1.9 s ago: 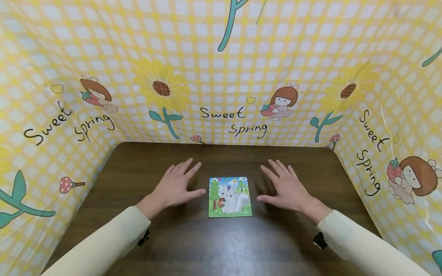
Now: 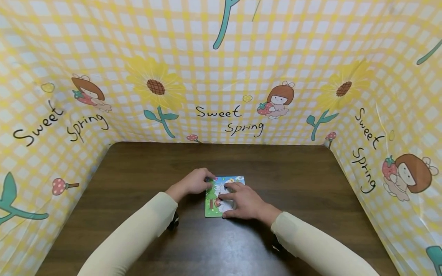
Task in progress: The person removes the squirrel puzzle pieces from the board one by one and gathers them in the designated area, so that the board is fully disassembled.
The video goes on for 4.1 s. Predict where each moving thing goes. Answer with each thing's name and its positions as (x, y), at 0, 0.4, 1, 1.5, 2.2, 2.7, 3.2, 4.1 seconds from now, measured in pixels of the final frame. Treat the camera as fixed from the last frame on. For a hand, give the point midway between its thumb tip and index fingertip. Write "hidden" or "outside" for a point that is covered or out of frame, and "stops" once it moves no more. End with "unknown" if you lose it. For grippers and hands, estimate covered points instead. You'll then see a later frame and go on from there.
green treetop corner puzzle piece: (214, 186) (214, 186) (213, 184) (213, 183) (212, 183) (206, 179) (170, 179) (152, 185)
left hand: (207, 181) (207, 181) (203, 180) (203, 180) (205, 179) (195, 173) (162, 173) (143, 179)

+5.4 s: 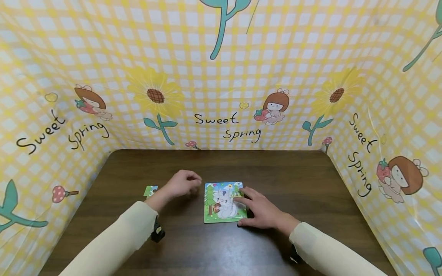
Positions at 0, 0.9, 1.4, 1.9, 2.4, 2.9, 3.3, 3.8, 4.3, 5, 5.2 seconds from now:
blue sky edge puzzle piece: (224, 189) (224, 189) (224, 188) (224, 187) (224, 186) (201, 186) (178, 186) (171, 190) stops
left hand: (194, 181) (212, 185) (212, 185) (213, 185) (213, 184) (191, 180) (169, 181) (163, 186) (162, 187) (183, 182) (198, 182)

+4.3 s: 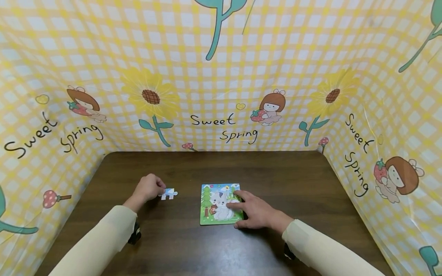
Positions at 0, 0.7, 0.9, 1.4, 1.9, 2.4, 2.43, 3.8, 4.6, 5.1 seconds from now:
sun and trees corner puzzle piece: (232, 190) (232, 190) (232, 190) (232, 190) (232, 190) (233, 190) (233, 190) (202, 186) (189, 190) (190, 190)
left hand: (158, 189) (179, 184) (195, 184) (218, 185) (222, 188) (221, 188) (221, 188) (192, 179) (180, 185) (181, 185)

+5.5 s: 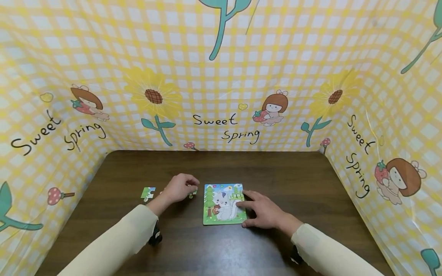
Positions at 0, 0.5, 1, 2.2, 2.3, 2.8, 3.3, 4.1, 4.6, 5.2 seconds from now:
green tree and acorn puzzle piece: (212, 204) (212, 204) (212, 204) (213, 203) (212, 203) (212, 203) (211, 202) (167, 208) (147, 214) (144, 214)
left hand: (191, 185) (202, 196) (203, 196) (206, 197) (206, 197) (205, 196) (204, 195) (161, 198) (141, 204) (138, 206)
right hand: (232, 212) (221, 219) (218, 223) stops

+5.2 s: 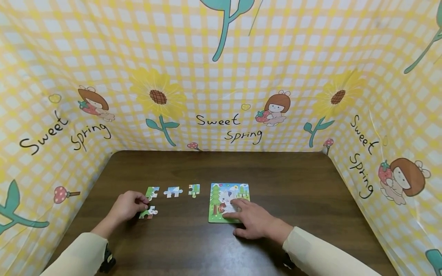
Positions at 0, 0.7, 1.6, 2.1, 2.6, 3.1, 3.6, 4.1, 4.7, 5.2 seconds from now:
white squirrel face puzzle piece: (228, 202) (228, 202) (228, 202) (228, 202) (228, 202) (232, 201) (232, 200) (216, 201) (175, 212) (171, 212)
left hand: (142, 205) (148, 199) (215, 189) (222, 194) (222, 194) (222, 193) (224, 192) (209, 189) (171, 200) (167, 203)
right hand: (220, 222) (221, 222) (230, 221) stops

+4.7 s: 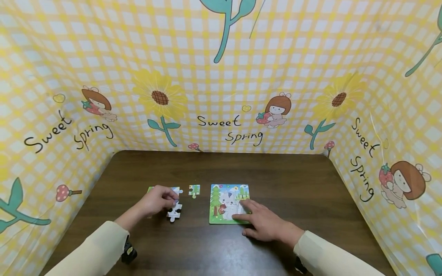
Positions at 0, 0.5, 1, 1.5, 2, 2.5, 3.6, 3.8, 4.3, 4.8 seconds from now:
left hand: (171, 200) (167, 203) (165, 203) (169, 200) (201, 193) (227, 194) (232, 194) (232, 197) (233, 198) (226, 191)
right hand: (230, 222) (229, 222) (229, 222) (229, 222) (232, 221) (239, 220) stops

